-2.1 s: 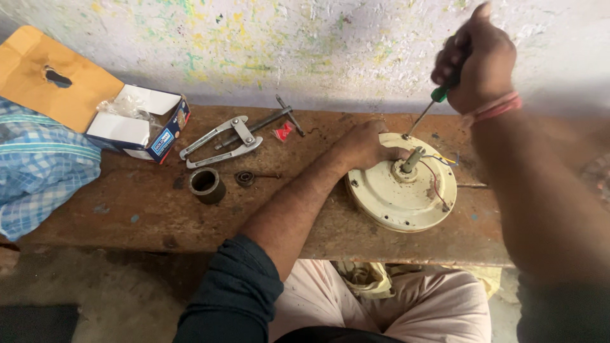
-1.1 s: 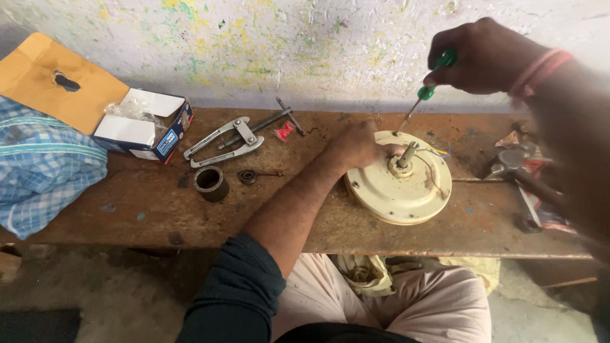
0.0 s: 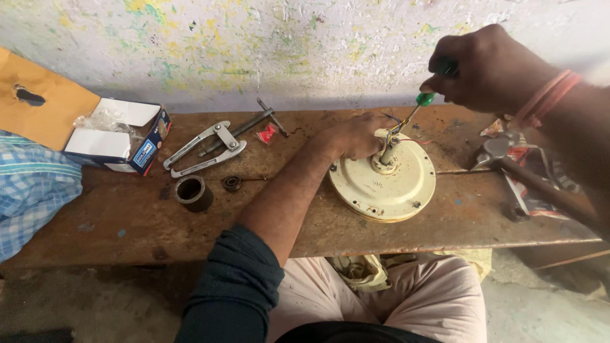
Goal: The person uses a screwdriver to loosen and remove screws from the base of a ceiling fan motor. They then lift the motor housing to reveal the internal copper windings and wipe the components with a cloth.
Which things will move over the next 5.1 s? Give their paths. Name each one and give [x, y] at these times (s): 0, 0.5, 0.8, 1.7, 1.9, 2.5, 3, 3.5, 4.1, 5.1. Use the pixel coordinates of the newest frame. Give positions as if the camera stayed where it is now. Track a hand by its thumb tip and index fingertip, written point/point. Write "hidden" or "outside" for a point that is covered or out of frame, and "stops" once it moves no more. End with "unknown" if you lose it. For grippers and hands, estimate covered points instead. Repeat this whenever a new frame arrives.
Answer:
green-handled screwdriver: [425, 99] [420, 97] [420, 92] [421, 94] [427, 97] [429, 146] [428, 148] [428, 148] [428, 148] [433, 146]
left hand: [384, 147]/[393, 124] [387, 147]/[379, 127] [391, 147]/[370, 131] [388, 149]/[363, 128] [384, 147]/[360, 123] [433, 120]/[414, 108] [444, 96]/[433, 62] [435, 111]/[413, 98] [400, 149]/[389, 142] [391, 150]/[388, 133]
right hand: [428, 86]/[439, 69] [423, 62]/[432, 76] [448, 23]/[433, 46] [429, 80]/[428, 79] [438, 85]/[437, 81] [436, 158]/[445, 147] [437, 162]/[442, 151] [436, 161]/[441, 153] [436, 161]/[441, 154] [452, 156]/[448, 154]

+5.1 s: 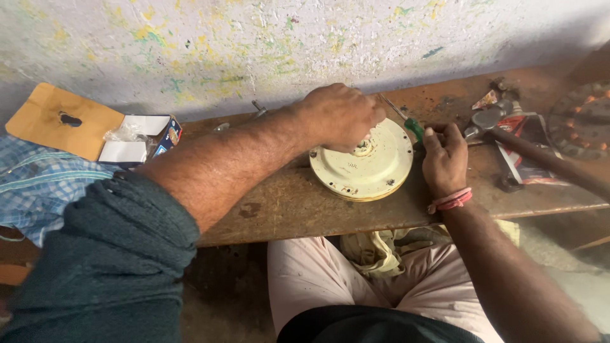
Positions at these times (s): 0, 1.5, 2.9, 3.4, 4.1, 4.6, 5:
green-handled screwdriver: [412, 125] [411, 125] [412, 123] [410, 123] [384, 74] [382, 70] [386, 69]
left hand: [361, 132]/[358, 117] [361, 132]/[359, 120] [369, 121]/[375, 113] [376, 116]/[375, 116] [360, 123]/[363, 102] [367, 121]/[372, 104] [367, 121]/[360, 111]
right hand: [430, 131]/[429, 130] [430, 131]/[430, 129] [427, 133]/[430, 128] [425, 135]/[429, 129] [387, 60]/[393, 41] [391, 50]/[390, 42] [383, 49]/[411, 46]

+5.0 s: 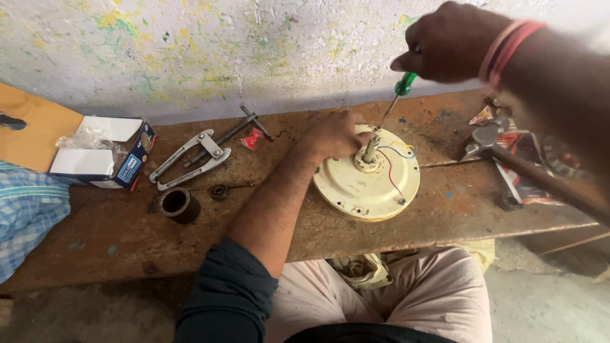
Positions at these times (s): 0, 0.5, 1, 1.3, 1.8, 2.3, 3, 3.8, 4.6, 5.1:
green-handled screwdriver: [402, 88] [394, 88] [391, 89] [396, 86] [392, 88] [396, 85] [411, 85] [421, 140] stops
small dark screw: [377, 129] [377, 129] [377, 130] [375, 128] [377, 131] [376, 130] [373, 128] [335, 139] [338, 144] [341, 143]
left hand: [373, 138]/[363, 126] [374, 137]/[359, 130] [374, 137]/[359, 131] [372, 137]/[356, 130] [373, 139]/[356, 131] [373, 138]/[356, 130] [369, 139]/[353, 139] [335, 139]/[329, 136] [338, 140]/[331, 139] [334, 135]/[333, 136]
right hand: [401, 66]/[430, 66] [388, 73]/[410, 62] [388, 75]/[389, 77] [393, 69]/[411, 63] [401, 71]/[390, 68] [384, 75]/[388, 40] [431, 67]/[425, 61] [436, 150]/[444, 150] stops

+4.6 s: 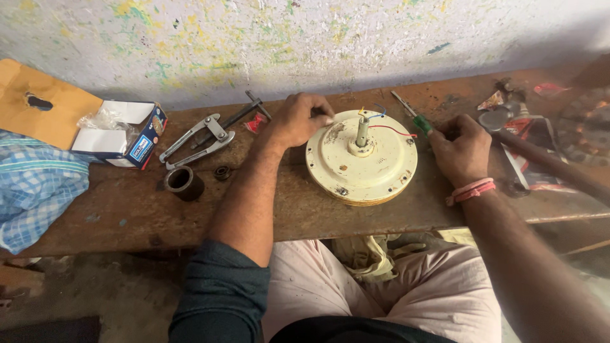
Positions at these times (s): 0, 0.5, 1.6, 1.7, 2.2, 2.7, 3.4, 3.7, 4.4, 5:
green-handled screwdriver: [419, 121] [421, 121] [425, 124] [425, 123] [424, 114] [376, 63] [371, 62] [370, 64] [377, 59] [371, 59]
small dark screw: [331, 121] [333, 120] hidden hidden [310, 152] stops
small dark screw: [414, 136] [414, 136] [414, 136] [414, 136] [414, 136] [414, 136] [364, 108] stops
left hand: [335, 120]/[329, 119] [332, 115]/[331, 116] [343, 122]/[329, 123] [333, 130]/[316, 132] [356, 125]/[350, 101] [359, 128]/[353, 95] [355, 131]/[358, 102] stops
right hand: [434, 131]/[444, 133] [433, 132]/[444, 131] [436, 134]/[447, 128] [438, 132]/[448, 127] [435, 127]/[446, 116] [393, 43]/[393, 19] [364, 45]/[374, 16] [357, 51]/[373, 20] [374, 34]/[388, 30] [364, 44]/[364, 22]

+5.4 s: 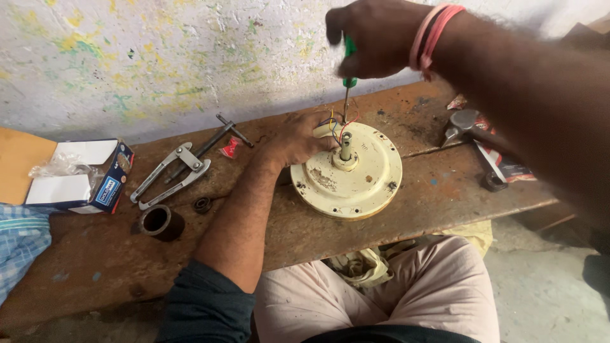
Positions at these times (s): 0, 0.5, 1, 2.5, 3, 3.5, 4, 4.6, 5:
green-handled screwdriver: [350, 80] [355, 79] [351, 79] [400, 138] [398, 138] [402, 140] [400, 137] [411, 96] [345, 85]
small dark screw: [393, 185] [393, 185] [393, 185] [393, 185] [393, 185] [393, 185] [393, 185] [393, 185] [312, 130]
small dark screw: [344, 122] [346, 121] [345, 121] [313, 123] [274, 168] hidden hidden hidden hidden
left hand: [342, 146]/[338, 119] [342, 146]/[339, 119] [342, 146]/[337, 118] [327, 128]/[313, 124] [268, 171]/[269, 166] [327, 130]/[326, 129] [323, 157]/[311, 151] [342, 143]/[334, 128] [338, 147]/[337, 118]
right hand: [342, 67]/[339, 43] [342, 53]/[355, 45] [353, 62]/[341, 47] [407, 156]/[418, 150] [404, 152]/[416, 147] [407, 149]/[417, 142] [412, 150]/[419, 141] [439, 78]/[454, 63] [350, 61]/[346, 35]

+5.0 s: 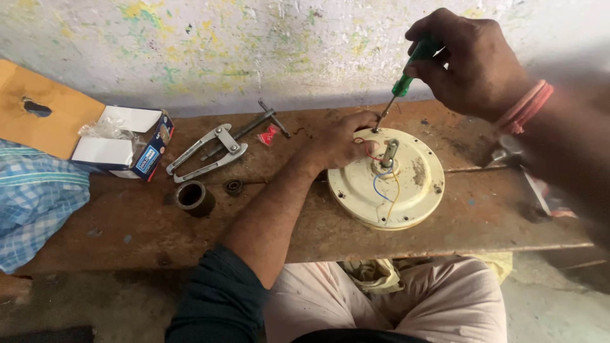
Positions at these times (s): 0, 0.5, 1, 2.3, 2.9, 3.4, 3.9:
green-handled screwdriver: [400, 88] [396, 89] [391, 82] [395, 83] [389, 82] [389, 82] [396, 79]
left hand: [375, 149]/[378, 119] [379, 147]/[377, 121] [385, 151]/[368, 133] [383, 150]/[373, 124] stops
right hand: [411, 63]/[414, 36] [403, 75]/[423, 59] [390, 61]/[399, 62] [390, 51]/[418, 52] [396, 66]/[396, 66] [380, 72]/[385, 40] [390, 48]/[413, 42]

